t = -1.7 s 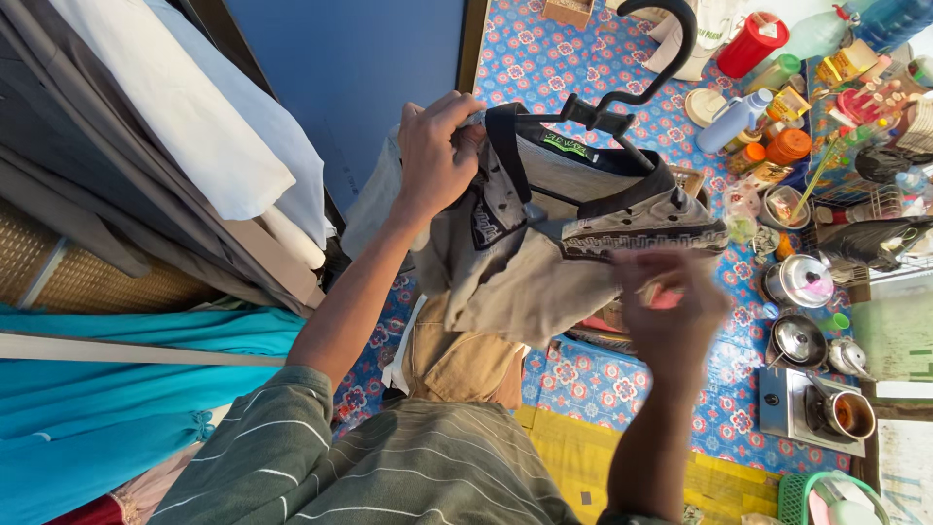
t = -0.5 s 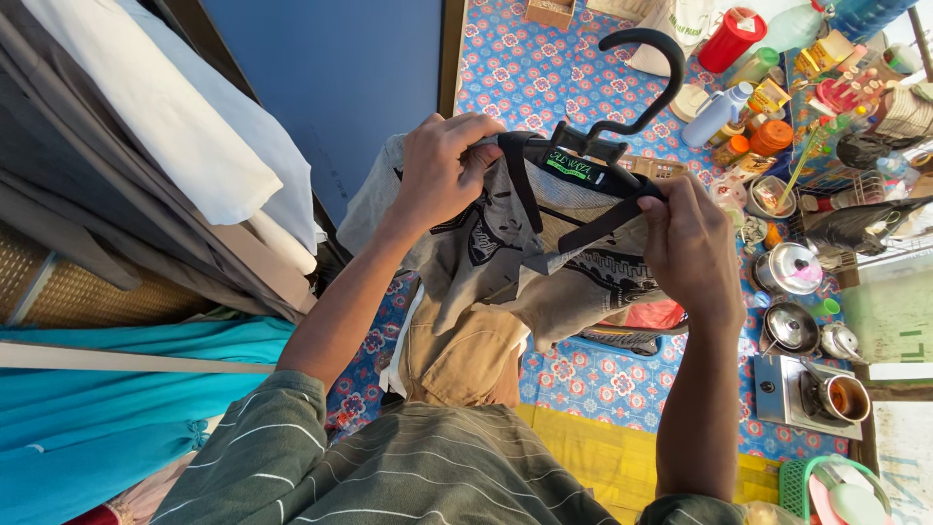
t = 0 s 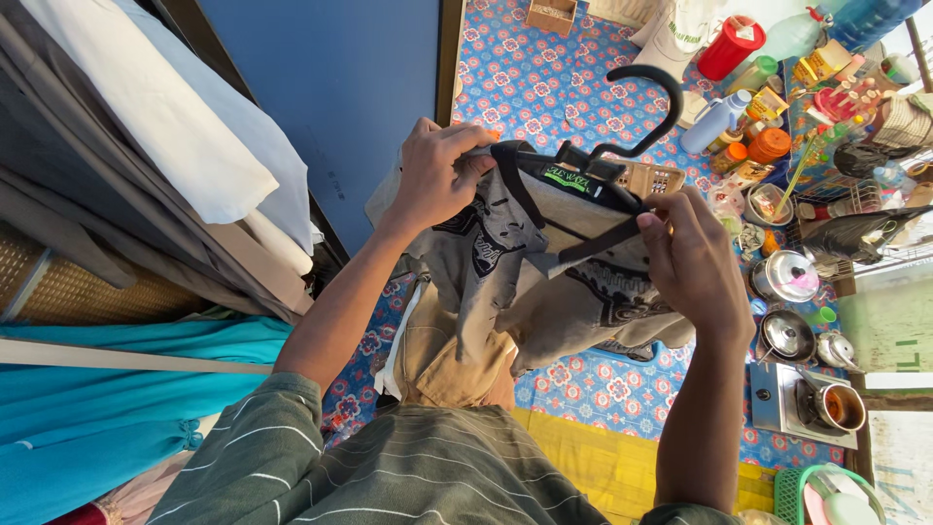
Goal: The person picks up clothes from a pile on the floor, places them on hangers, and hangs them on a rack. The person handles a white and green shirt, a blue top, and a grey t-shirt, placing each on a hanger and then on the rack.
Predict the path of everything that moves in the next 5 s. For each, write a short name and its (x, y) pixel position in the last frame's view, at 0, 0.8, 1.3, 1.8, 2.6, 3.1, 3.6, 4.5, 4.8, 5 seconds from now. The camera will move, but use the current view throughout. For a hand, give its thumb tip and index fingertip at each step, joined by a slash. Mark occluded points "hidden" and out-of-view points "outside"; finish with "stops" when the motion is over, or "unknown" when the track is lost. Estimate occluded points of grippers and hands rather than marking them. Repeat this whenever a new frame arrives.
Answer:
grey t-shirt with black pattern: (539, 270) (543, 270) (575, 269) (636, 270) (583, 238) (495, 219) (415, 190) (415, 243) (325, 265) (225, 271)
black plastic hanger: (590, 163) (607, 156) (651, 167) (698, 158) (714, 102) (606, 57) (542, 29) (411, 78) (210, 33) (38, 26)
left hand: (494, 159)/(493, 146) (483, 151)/(476, 143) (467, 158)/(460, 123) (455, 188)/(445, 185) (396, 267)/(390, 229) (278, 227)/(268, 235) (382, 280)/(375, 250) (273, 314)/(252, 292) (224, 342)/(175, 317) (155, 376)/(84, 351)
right hand: (647, 213)/(654, 204) (659, 222)/(670, 228) (694, 241)/(708, 256) (746, 227)/(759, 241) (749, 169)/(746, 177) (663, 137)/(668, 149) (584, 142)/(588, 168) (516, 139)/(520, 166) (369, 108)/(394, 137) (271, 115)/(299, 143)

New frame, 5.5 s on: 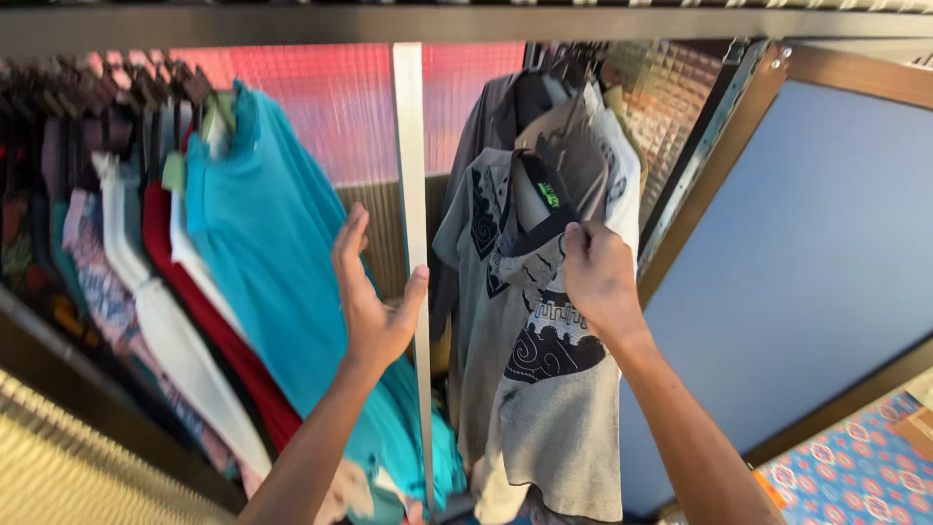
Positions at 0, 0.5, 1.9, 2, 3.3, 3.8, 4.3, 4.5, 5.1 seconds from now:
grey t-shirt with black pattern: (532, 328) (501, 266) (505, 259) (504, 259) (495, 293) stops
black plastic hanger: (561, 139) (460, 28) (520, 72) (517, 70) (527, 80) hidden hidden hidden hidden
left hand: (424, 268)/(369, 218) (397, 242)/(355, 199) (407, 252)/(364, 200) (407, 252)/(363, 201) (420, 292)/(396, 250) (574, 495)/(584, 470) outside outside outside
right hand: (572, 222)/(576, 245) (492, 119)/(503, 144) (537, 132)/(541, 153) (532, 132)/(540, 153) unknown

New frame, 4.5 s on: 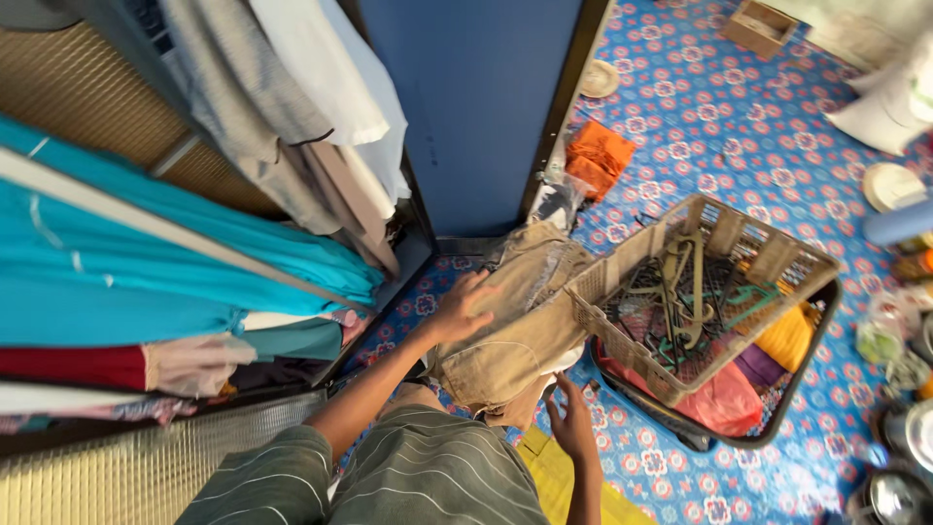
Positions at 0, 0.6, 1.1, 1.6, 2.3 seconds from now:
left hand: (490, 316)/(497, 290) (446, 303)/(458, 290) (475, 334)/(491, 325) (529, 334)/(540, 321) (513, 323)/(523, 310)
right hand: (549, 400)/(558, 371) (504, 359)/(514, 336) (526, 393)/(541, 372) (601, 407)/(610, 383) (592, 373)/(603, 349)

